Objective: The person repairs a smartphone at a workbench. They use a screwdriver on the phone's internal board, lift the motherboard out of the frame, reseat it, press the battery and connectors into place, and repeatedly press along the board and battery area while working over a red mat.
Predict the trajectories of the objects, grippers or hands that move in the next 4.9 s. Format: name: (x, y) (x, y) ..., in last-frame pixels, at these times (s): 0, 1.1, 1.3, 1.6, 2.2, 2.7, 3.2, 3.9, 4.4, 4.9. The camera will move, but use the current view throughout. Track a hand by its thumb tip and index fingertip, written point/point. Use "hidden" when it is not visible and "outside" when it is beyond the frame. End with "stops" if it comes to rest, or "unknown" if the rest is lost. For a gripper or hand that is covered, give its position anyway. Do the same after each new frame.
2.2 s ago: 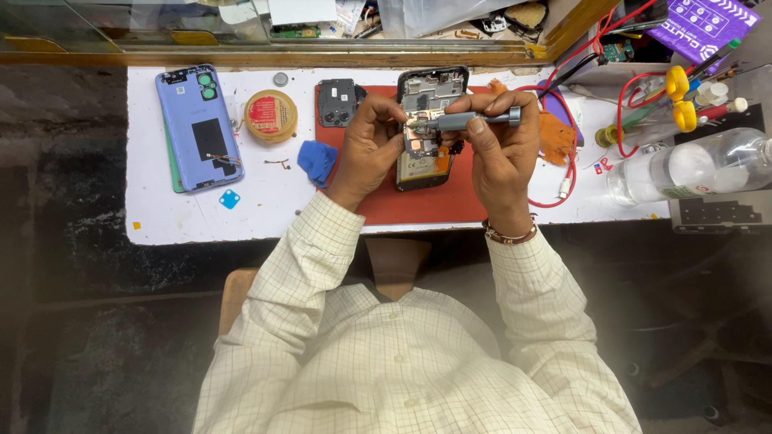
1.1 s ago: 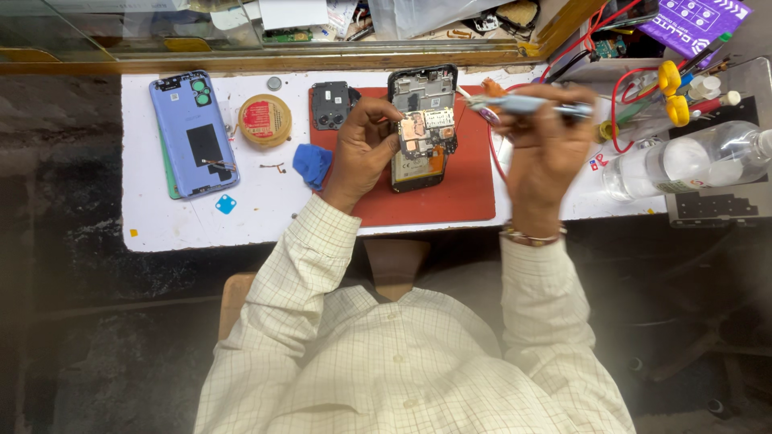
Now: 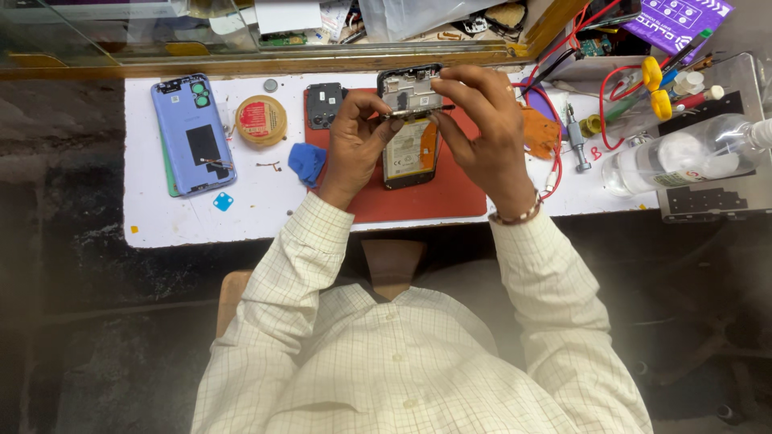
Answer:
phone motherboard: (413, 113) (417, 94) (416, 93) (418, 97) (418, 99) (421, 98) (423, 97) (421, 101) stops
left hand: (403, 118)/(387, 104) (384, 98)/(386, 72) (388, 96)/(395, 69) (392, 93)/(400, 75) (394, 97)/(399, 86) (392, 97)/(402, 83) (397, 103)/(404, 82) (399, 100)/(406, 90) stops
right hand: (435, 116)/(438, 88) (452, 88)/(431, 75) (449, 90)/(430, 70) (441, 87)/(442, 53) (445, 96)/(451, 74) (449, 88)/(458, 74) (451, 89)/(460, 76) (451, 94)/(459, 81) (449, 96)/(457, 81) (448, 98)/(453, 77)

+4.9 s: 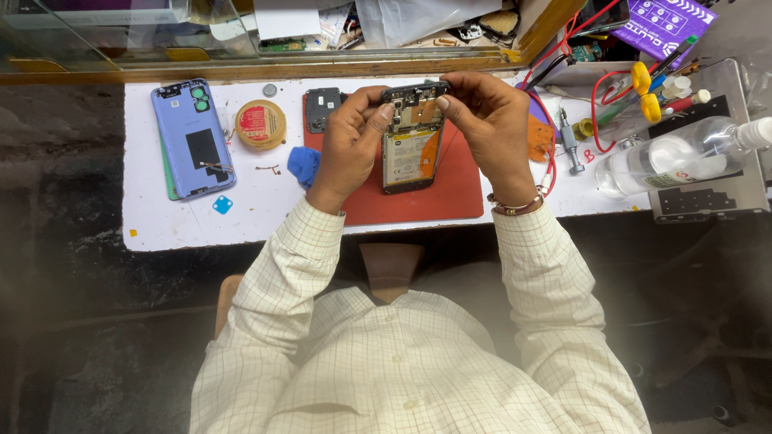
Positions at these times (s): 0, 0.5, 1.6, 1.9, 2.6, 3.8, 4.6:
opened smartphone frame with battery: (411, 137) (408, 140) (405, 133) (391, 117) (408, 138) (408, 139) (379, 125)
phone motherboard: (415, 107) (408, 112) (405, 105) (372, 86) (374, 120) (385, 123) (369, 105)
left hand: (390, 107)/(398, 98) (413, 103)/(410, 93) (409, 102)/(409, 81) (372, 88)/(367, 73) (367, 118)/(359, 108) (383, 131)/(372, 111) (363, 111)/(357, 93)
right hand: (441, 100)/(445, 79) (434, 106)/(438, 84) (432, 82)/(429, 72) (443, 109)/(447, 80) (446, 163)/(459, 125) (421, 123)/(419, 109) (496, 111)/(503, 104)

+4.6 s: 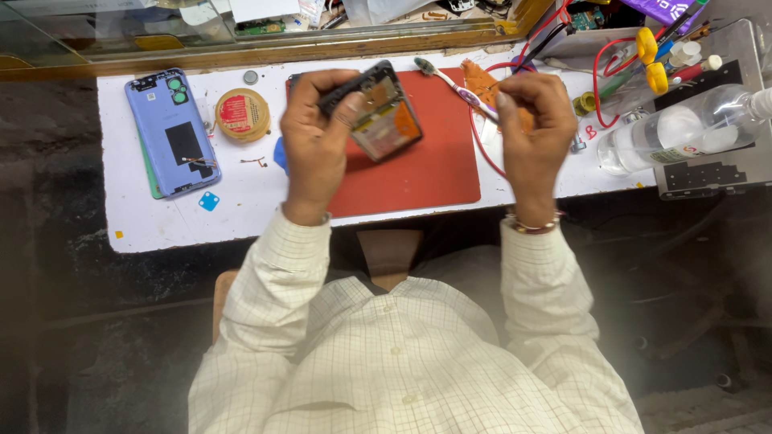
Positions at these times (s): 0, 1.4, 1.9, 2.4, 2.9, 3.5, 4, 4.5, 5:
opened smartphone frame with battery: (376, 113) (384, 113) (375, 109) (375, 117) (375, 118) (380, 125) stops
phone motherboard: (365, 93) (384, 86) (371, 73) (361, 77) (362, 81) (367, 88) (368, 97) (364, 97) (357, 101)
small flat metal pry tool: hidden hidden (470, 109) (410, 68) (396, 68) (402, 72) (407, 80) (408, 83) (407, 109)
left hand: (359, 99)/(352, 80) (381, 78)/(386, 63) (381, 75)/(367, 40) (364, 79)/(347, 52) (365, 87)/(347, 59) (374, 98)/(357, 64) (380, 109)/(367, 78) (365, 100)/(357, 88) (354, 103)/(345, 90)
right hand: (496, 94)/(503, 87) (504, 141)/(494, 118) (469, 112)/(477, 90) (406, 59)/(411, 43) (398, 60)/(401, 45) (405, 57)/(403, 42) (411, 73)/(409, 57) (415, 81)/(413, 66) (415, 111)/(416, 97)

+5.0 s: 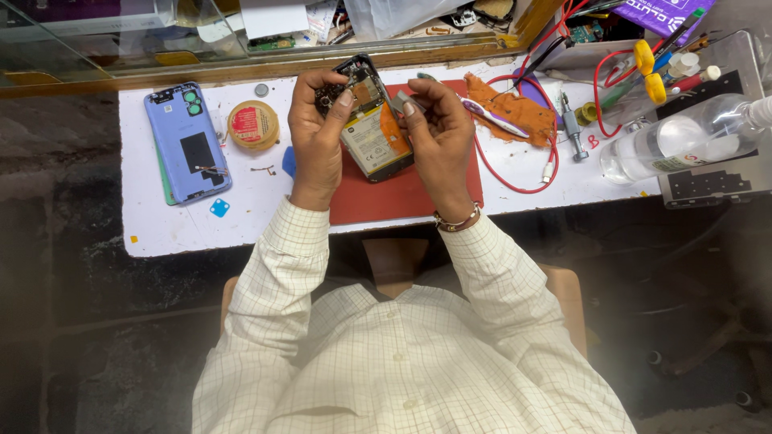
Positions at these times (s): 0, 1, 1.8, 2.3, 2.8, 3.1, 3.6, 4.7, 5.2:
phone motherboard: (352, 94) (347, 116) (346, 118) (354, 106) stops
small flat metal pry tool: (402, 102) (387, 108) (391, 111) (390, 109) (395, 110) (397, 110) (396, 107) (405, 108) (401, 120)
left hand: (349, 95)/(340, 83) (353, 123)/(346, 111) (348, 123)/(335, 115) (354, 117)/(341, 105) (359, 111)/(344, 98) (359, 112)/(340, 98) (363, 113)/(348, 98) (368, 109)/(345, 85) (374, 101)/(357, 84)
right hand: (410, 104)/(410, 90) (400, 114)/(390, 102) (406, 114)/(406, 103) (406, 105)/(399, 99) (410, 106)/(404, 98) (412, 105)/(407, 97) (413, 104)/(406, 96) (417, 100)/(408, 88) (413, 113)/(405, 102)

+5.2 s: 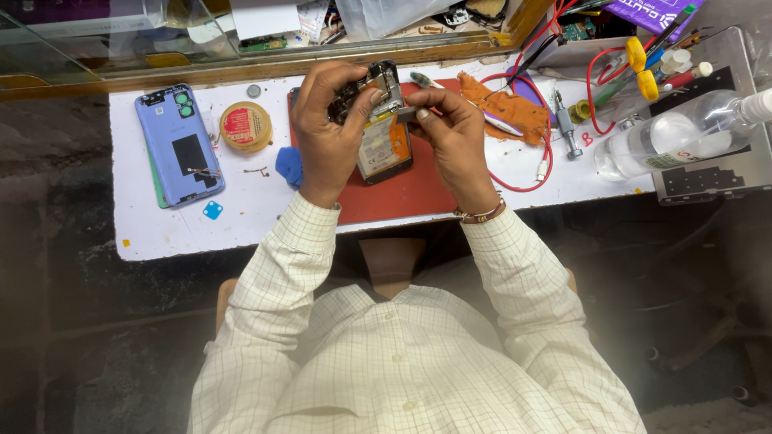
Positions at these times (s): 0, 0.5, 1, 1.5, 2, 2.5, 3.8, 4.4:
phone motherboard: (358, 96) (353, 92) (350, 85) (355, 83) (360, 88) (374, 89) (375, 99) (381, 98)
small flat metal pry tool: (407, 113) (403, 116) (400, 116) (400, 114) (402, 118) (492, 93) (496, 134) (496, 134)
left hand: (380, 93)/(362, 75) (369, 84)/(358, 72) (342, 73)/(339, 62) (319, 73)/(321, 40) (333, 87)/(339, 55) (345, 91)/(355, 62) (362, 105)/(367, 56) (368, 105)/(376, 67)
right hand: (418, 107)/(411, 95) (416, 109)/(407, 99) (411, 109)/(402, 99) (409, 108)/(400, 98) (412, 110)/(403, 100) (506, 85)/(500, 75) (393, 93)/(390, 85) (398, 87)/(396, 80)

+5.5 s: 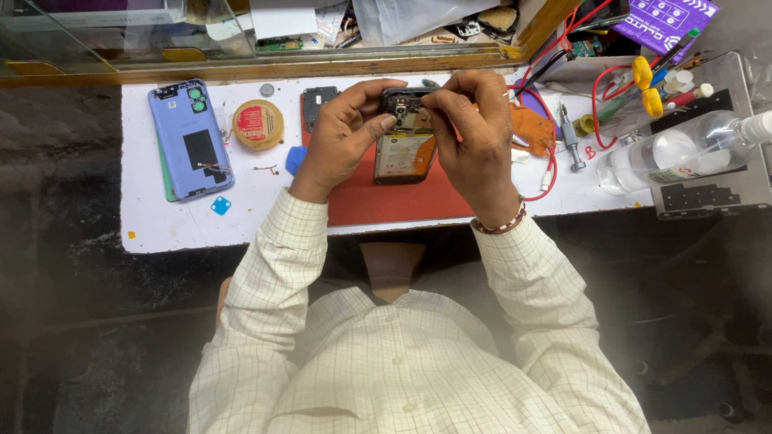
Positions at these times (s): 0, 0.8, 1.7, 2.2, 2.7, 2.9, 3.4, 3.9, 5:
phone motherboard: (409, 115) (413, 114) (412, 115) (412, 114) (414, 105) (414, 101) (414, 97) (415, 102) (416, 119)
left hand: (394, 119)/(403, 87) (388, 111)/(400, 87) (386, 102)/(399, 90) (387, 102)/(400, 89) (386, 91)/(402, 79) (388, 96)/(400, 73) (400, 106)/(391, 60) (395, 99)/(402, 88) (400, 114)/(404, 103)
right hand: (426, 108)/(431, 99) (437, 113)/(445, 89) (439, 109)/(442, 86) (434, 116)/(436, 91) (433, 104)/(436, 80) (431, 95)/(433, 72) (429, 87)/(433, 64) (435, 98)/(438, 78) (425, 108)/(429, 92)

